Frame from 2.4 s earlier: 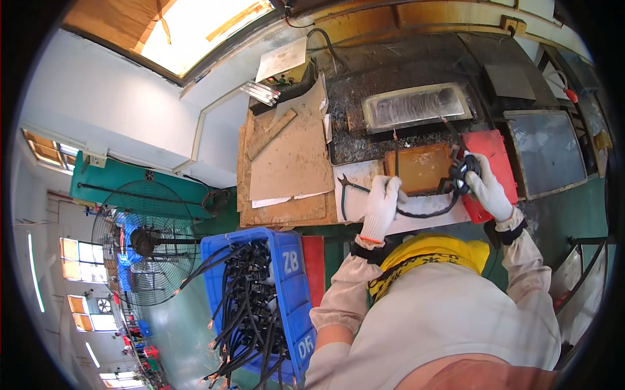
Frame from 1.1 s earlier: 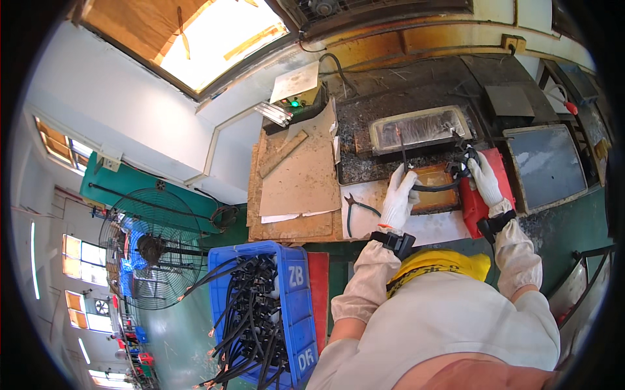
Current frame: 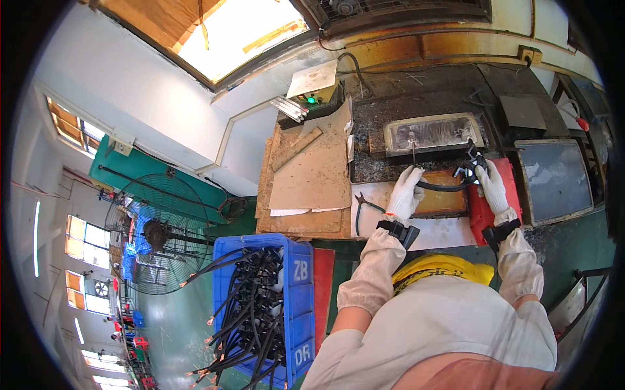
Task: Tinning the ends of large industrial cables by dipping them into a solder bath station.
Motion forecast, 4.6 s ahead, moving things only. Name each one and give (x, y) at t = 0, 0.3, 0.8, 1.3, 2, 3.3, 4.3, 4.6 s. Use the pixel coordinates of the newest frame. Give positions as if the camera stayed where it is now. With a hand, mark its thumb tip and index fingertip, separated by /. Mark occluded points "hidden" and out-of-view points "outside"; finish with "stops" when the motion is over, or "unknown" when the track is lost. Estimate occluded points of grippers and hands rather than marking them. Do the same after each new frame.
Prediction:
black cable assembly with round switch body: (469, 171) (470, 170) (468, 168) (469, 169) (469, 168) (471, 175) (489, 173) (484, 177)
left hand: (417, 170)/(417, 166) (416, 168)/(417, 168) (410, 169)/(412, 170) (412, 170)/(414, 170) (412, 170)/(415, 170) (414, 179)/(418, 179) (412, 181)/(405, 169) (453, 191)/(452, 175)
right hand: (478, 167)/(478, 162) (479, 167)/(478, 161) (475, 167)/(474, 161) (476, 168)/(476, 162) (476, 167)/(475, 161) (478, 175)/(475, 167) (481, 189)/(487, 167) (480, 192)/(486, 171)

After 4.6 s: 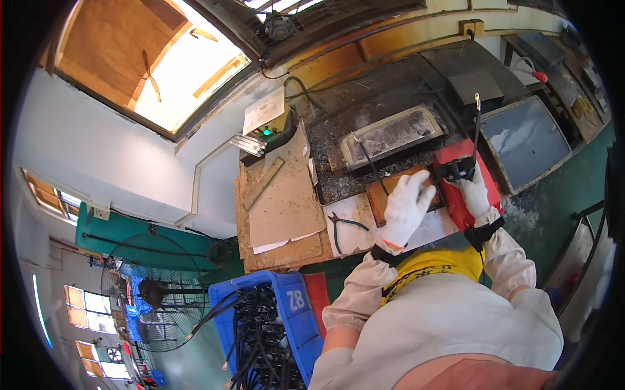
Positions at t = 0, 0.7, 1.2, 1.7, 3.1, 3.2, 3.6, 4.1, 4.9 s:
black cable assembly with round switch body: (456, 170) (396, 210) (340, 203) (282, 199) (276, 223) stops
left hand: (429, 190)/(424, 174) (410, 212)/(405, 198) (358, 203)/(349, 196) (300, 199)/(297, 197) (349, 228)/(344, 225) (357, 233)/(352, 230) (354, 262)/(346, 266) (329, 270)/(325, 273) (325, 277)/(319, 278)
right hand: (458, 181)/(459, 158) (405, 208)/(404, 190) (397, 221)/(399, 195) (464, 260)/(470, 244) (418, 233)/(410, 230) (393, 248)/(384, 244) (369, 296)/(359, 290) (350, 290)/(345, 287) (333, 299)/(329, 295)

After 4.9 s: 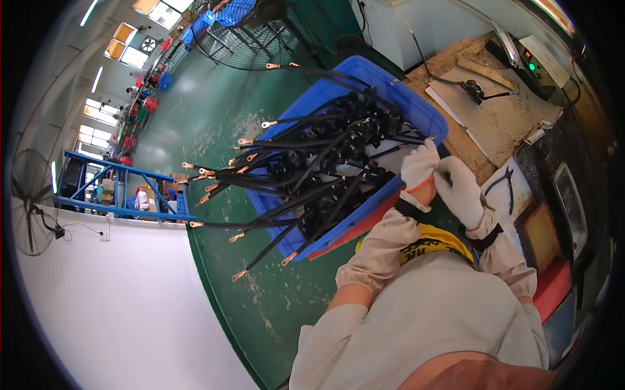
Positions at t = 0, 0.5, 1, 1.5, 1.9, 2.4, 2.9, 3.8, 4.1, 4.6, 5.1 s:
black cable assembly with round switch body: hidden hidden hidden hidden (368, 172) (368, 156) (424, 167) (533, 233) (529, 240) (549, 258) (514, 264)
left hand: (428, 153)/(424, 148) (430, 152)/(424, 145) (431, 152)/(423, 145) (431, 156)/(425, 152) (373, 166)/(367, 162) (368, 155)/(366, 145) (407, 173)/(415, 141) (498, 225)/(507, 214) (499, 188)/(504, 183) (498, 192)/(496, 219) (503, 213)/(500, 220)
right hand: (437, 178)/(440, 173) (440, 176)/(443, 170) (436, 191)/(438, 185) (437, 186)/(440, 179) (462, 196)/(465, 192) (467, 210)/(469, 207) (445, 202)/(451, 180) (514, 233)/(526, 228) (516, 244)/(527, 233) (536, 267)/(553, 262) (513, 275)/(524, 256)

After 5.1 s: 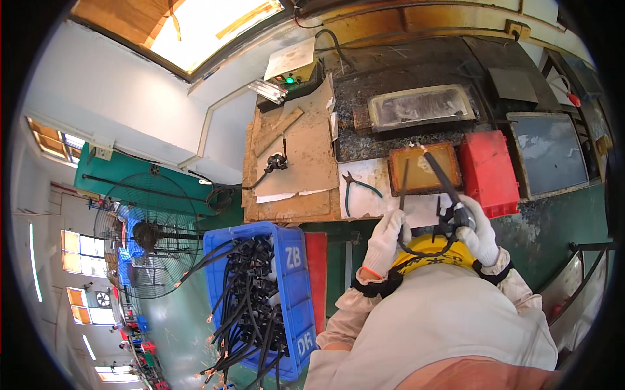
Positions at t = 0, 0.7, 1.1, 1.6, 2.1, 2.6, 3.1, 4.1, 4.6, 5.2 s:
black cable assembly with round switch body: (455, 219) (463, 214) (461, 212) (461, 212) (461, 212) (470, 195) (471, 150) (466, 146) stops
left hand: (399, 214)/(409, 212) (420, 226)/(418, 215) (424, 227)/(420, 216) (423, 223)/(421, 223) (425, 223)/(420, 225) (422, 208)/(411, 192) (439, 160)/(417, 145) (435, 153)/(417, 138) (430, 151)/(417, 136) (431, 149)/(423, 137)
right hand: (461, 231)/(459, 198) (469, 218)/(469, 194) (468, 217)/(467, 197) (467, 215)/(467, 197) (467, 214)/(466, 198) (474, 201)/(474, 175) (475, 150)/(473, 138) (468, 144)/(467, 137) stops

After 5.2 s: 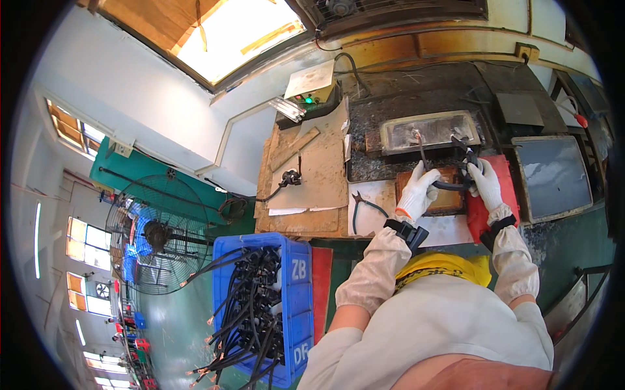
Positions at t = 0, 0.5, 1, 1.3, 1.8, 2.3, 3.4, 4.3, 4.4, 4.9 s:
right hand: (471, 165)/(472, 162) (471, 164)/(472, 162) (469, 163)/(469, 162) (475, 165)/(474, 163) (475, 164)/(474, 163) (472, 165)/(472, 162) (470, 169)/(468, 164) (473, 170)/(473, 162) (475, 171)/(474, 161) (478, 184)/(480, 168)

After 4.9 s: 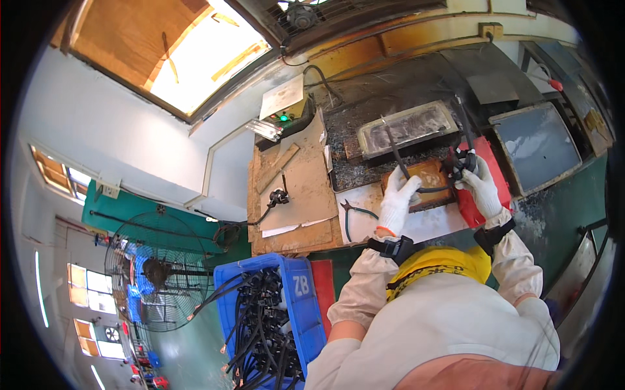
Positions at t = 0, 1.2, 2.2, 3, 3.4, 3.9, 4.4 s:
black cable assembly with round switch body: (459, 165) (373, 205) (314, 185) stops
left hand: (416, 179)/(404, 167) (380, 197)/(376, 195) (329, 194)/(326, 190) (331, 188)/(319, 179) (324, 185)/(325, 184) (324, 192)/(325, 191) (350, 249)/(354, 243)
right hand: (466, 171)/(465, 156) (393, 213)/(393, 191) (453, 234)/(454, 222) (450, 227)/(448, 217) (452, 229)/(451, 219) (457, 229)/(456, 220) (430, 235)/(425, 229)

